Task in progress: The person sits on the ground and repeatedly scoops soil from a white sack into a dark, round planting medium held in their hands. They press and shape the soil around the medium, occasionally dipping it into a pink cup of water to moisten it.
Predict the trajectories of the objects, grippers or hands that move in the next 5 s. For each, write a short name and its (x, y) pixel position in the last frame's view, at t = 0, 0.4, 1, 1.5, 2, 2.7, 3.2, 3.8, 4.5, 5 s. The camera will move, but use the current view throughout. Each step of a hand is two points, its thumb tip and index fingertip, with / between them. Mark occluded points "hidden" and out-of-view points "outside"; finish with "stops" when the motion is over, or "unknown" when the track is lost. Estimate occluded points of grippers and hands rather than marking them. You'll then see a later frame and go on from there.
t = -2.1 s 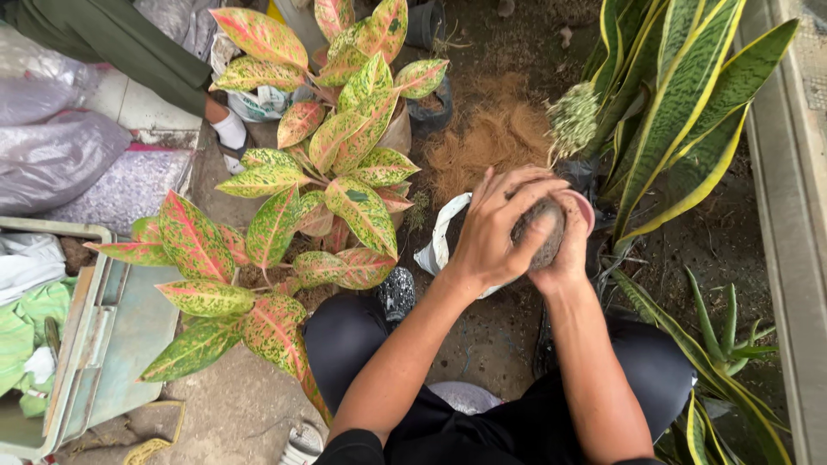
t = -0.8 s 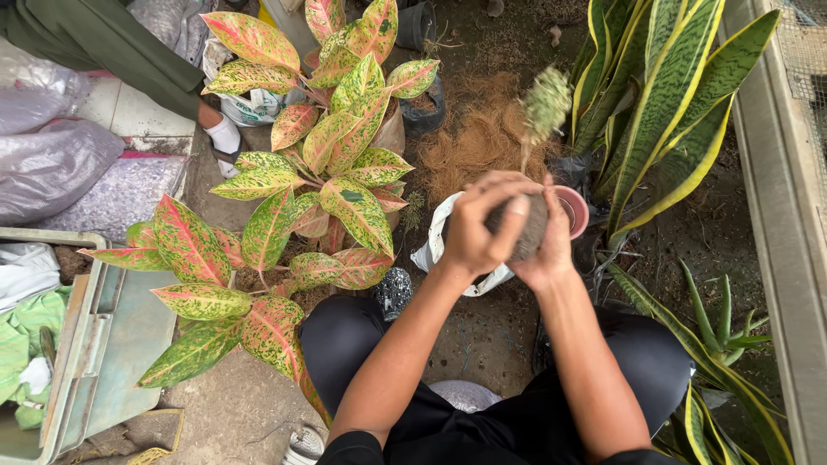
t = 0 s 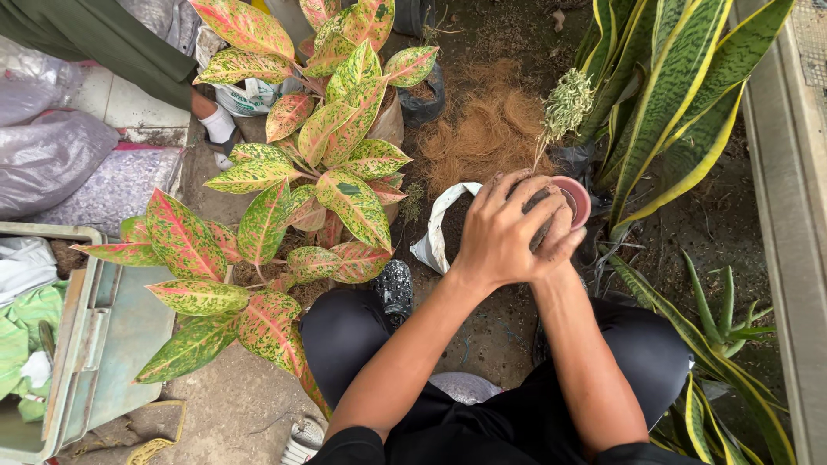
soil ball with small variegated plant: (532, 223) (531, 220) (532, 225) (536, 222) (530, 232) (530, 232) (542, 222) (474, 230) (500, 234) (511, 229)
left hand: (575, 231)/(557, 198) (560, 218)/(550, 191) (557, 219)/(554, 193) (556, 231)/(559, 196) (551, 229)/(558, 209) (550, 231)/(556, 212) (511, 197)/(514, 159) (447, 213)/(468, 204) (465, 235)/(479, 209) (504, 227)/(484, 195)
right hand: (562, 200)/(541, 184) (561, 196)/(540, 188) (562, 196)/(544, 189) (575, 189)/(548, 181) (561, 194)/(543, 189) (562, 194)/(548, 187) (583, 188)/(550, 183) (487, 217)/(492, 197) (526, 205)/(513, 196) (535, 192)/(512, 189)

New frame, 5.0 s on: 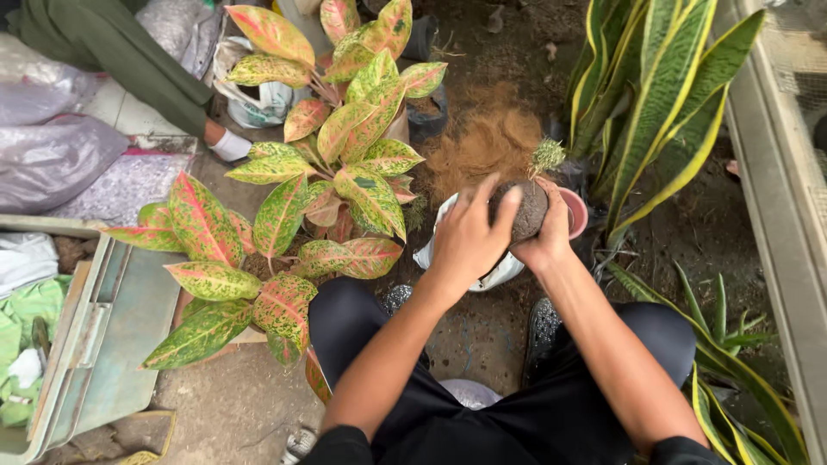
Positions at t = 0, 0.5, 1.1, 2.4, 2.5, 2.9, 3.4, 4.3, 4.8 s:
left hand: (514, 200)/(495, 175) (546, 219)/(540, 198) (536, 186)/(534, 174) (523, 198)/(523, 188) (524, 198)/(522, 187) (505, 183)/(513, 179) (535, 201)/(530, 185) (530, 200)/(525, 187) (522, 197)/(523, 184)
right hand: (542, 177)/(520, 174) (544, 194)/(529, 183) (537, 187)/(507, 183) (529, 191)/(513, 193) (528, 190)/(513, 192) (536, 169)/(496, 177) (531, 182)/(503, 180) (531, 190)/(506, 188) (515, 193)/(502, 192)

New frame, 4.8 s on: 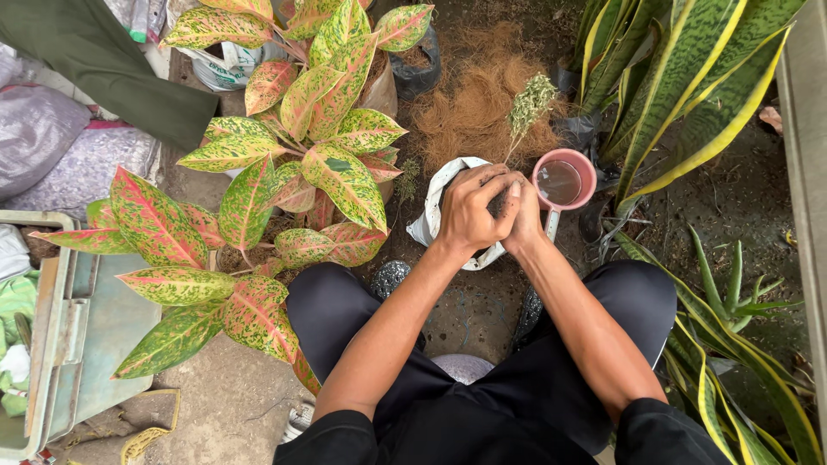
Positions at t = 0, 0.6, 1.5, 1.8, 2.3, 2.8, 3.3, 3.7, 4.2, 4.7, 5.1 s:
left hand: (515, 191)/(517, 174) (517, 183)/(517, 174) (523, 190)/(516, 169) (515, 191)/(517, 163) (507, 192)/(515, 170) (508, 191)/(517, 167) (506, 192)/(515, 161) (489, 181)/(506, 165) (491, 180)/(506, 160) (491, 180)/(507, 163) (493, 183)/(502, 156)
right hand: (510, 177)/(496, 176) (525, 171)/(508, 164) (514, 169)/(492, 165) (522, 170)/(500, 169) (522, 170)/(500, 165) (525, 173)/(506, 166) (528, 168)/(507, 165) (522, 168)/(502, 165) stops

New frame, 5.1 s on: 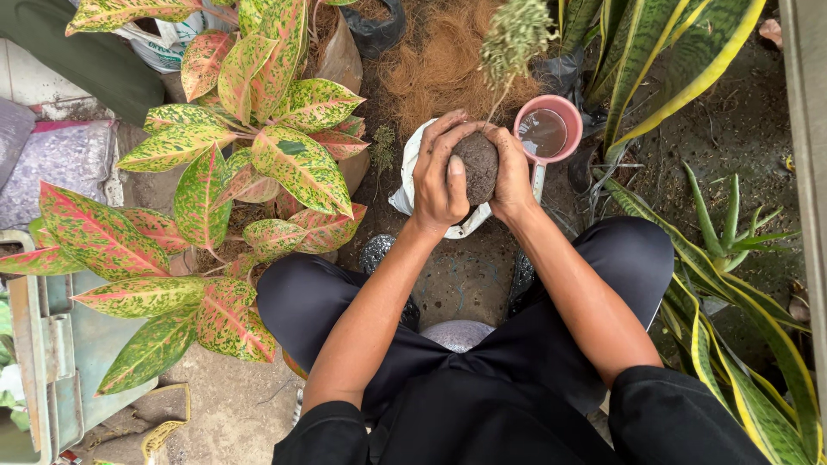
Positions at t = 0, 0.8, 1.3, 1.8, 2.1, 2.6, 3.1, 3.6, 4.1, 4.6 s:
soil ball with small variegated plant: (472, 167) (479, 163) (478, 158) (478, 155) (480, 154) (483, 154) (483, 150) (484, 154) (478, 156) (458, 138)
left hand: (458, 157)/(466, 125) (467, 161)/(473, 115) (496, 153)/(491, 113) (500, 149)/(468, 97) (502, 156)/(469, 106) (503, 163)/(475, 107) (505, 176)/(471, 96) (495, 200)/(482, 107) (493, 198)/(470, 108) (484, 163)/(446, 95)
right hand: (492, 132)/(470, 130) (499, 129)/(472, 131) (503, 127)/(479, 122) (500, 127)/(478, 128) (500, 121)/(477, 126) (505, 127)/(477, 129) (509, 124)/(481, 126) (511, 120)/(484, 123) (496, 119)/(472, 126) (518, 93)/(443, 126)

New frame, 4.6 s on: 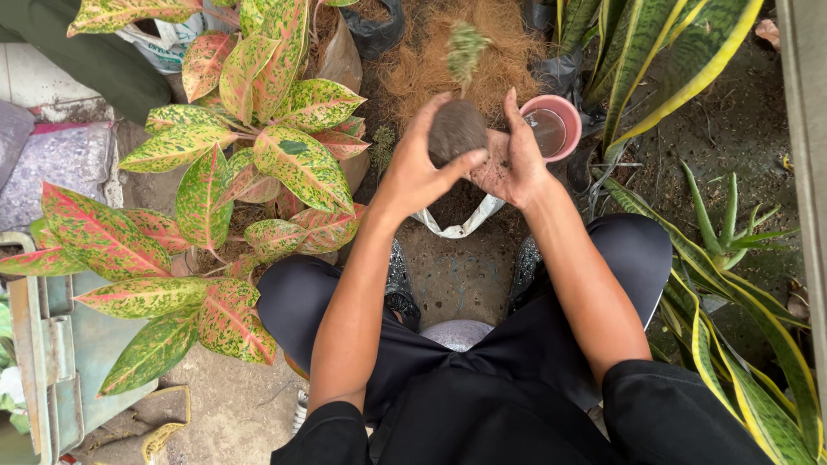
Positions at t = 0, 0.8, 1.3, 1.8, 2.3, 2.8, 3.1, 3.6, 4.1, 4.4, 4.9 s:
soil ball with small variegated plant: (457, 136) (474, 159) (476, 153) (468, 160) (477, 159) (481, 147) stops
left hand: (484, 160)/(445, 92) (492, 150)/(488, 125) (484, 147)/(478, 110) (460, 146)/(460, 122) (494, 163)/(477, 120) (432, 118)/(431, 101) (455, 197)/(444, 179) (482, 208)/(448, 200) (477, 216)/(458, 209) (463, 206)/(454, 203) (453, 178)/(450, 186)
right hand: (518, 90)/(443, 124) (495, 117)/(467, 114) (502, 117)/(476, 118) (503, 107)/(447, 113) (498, 125)/(468, 126) (514, 110)/(474, 114) stops

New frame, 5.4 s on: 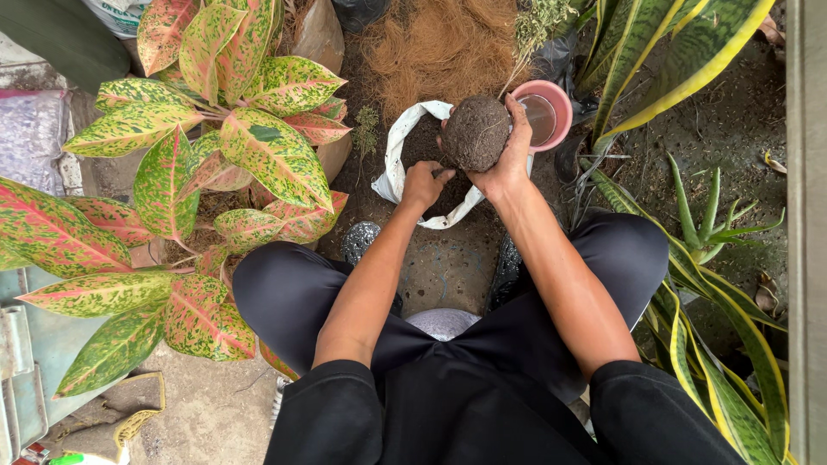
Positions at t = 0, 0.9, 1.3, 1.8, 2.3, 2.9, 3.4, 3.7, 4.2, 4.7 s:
left hand: (454, 171)/(444, 173) (440, 172)/(416, 138) (437, 160)/(404, 133) (452, 170)/(423, 145) (446, 177)/(438, 162) (434, 157)/(430, 160) (431, 179)/(425, 162) (432, 158)/(432, 146) (427, 144)/(424, 142) (437, 155)/(433, 158)
right hand: (511, 96)/(467, 102) (511, 96)/(468, 101) (513, 97)/(471, 101) (502, 93)/(461, 99) (493, 91)/(456, 96) (497, 90)/(458, 94) (506, 90)/(467, 93) (506, 89)/(467, 92) (515, 91)/(477, 94) (513, 90)/(474, 91)

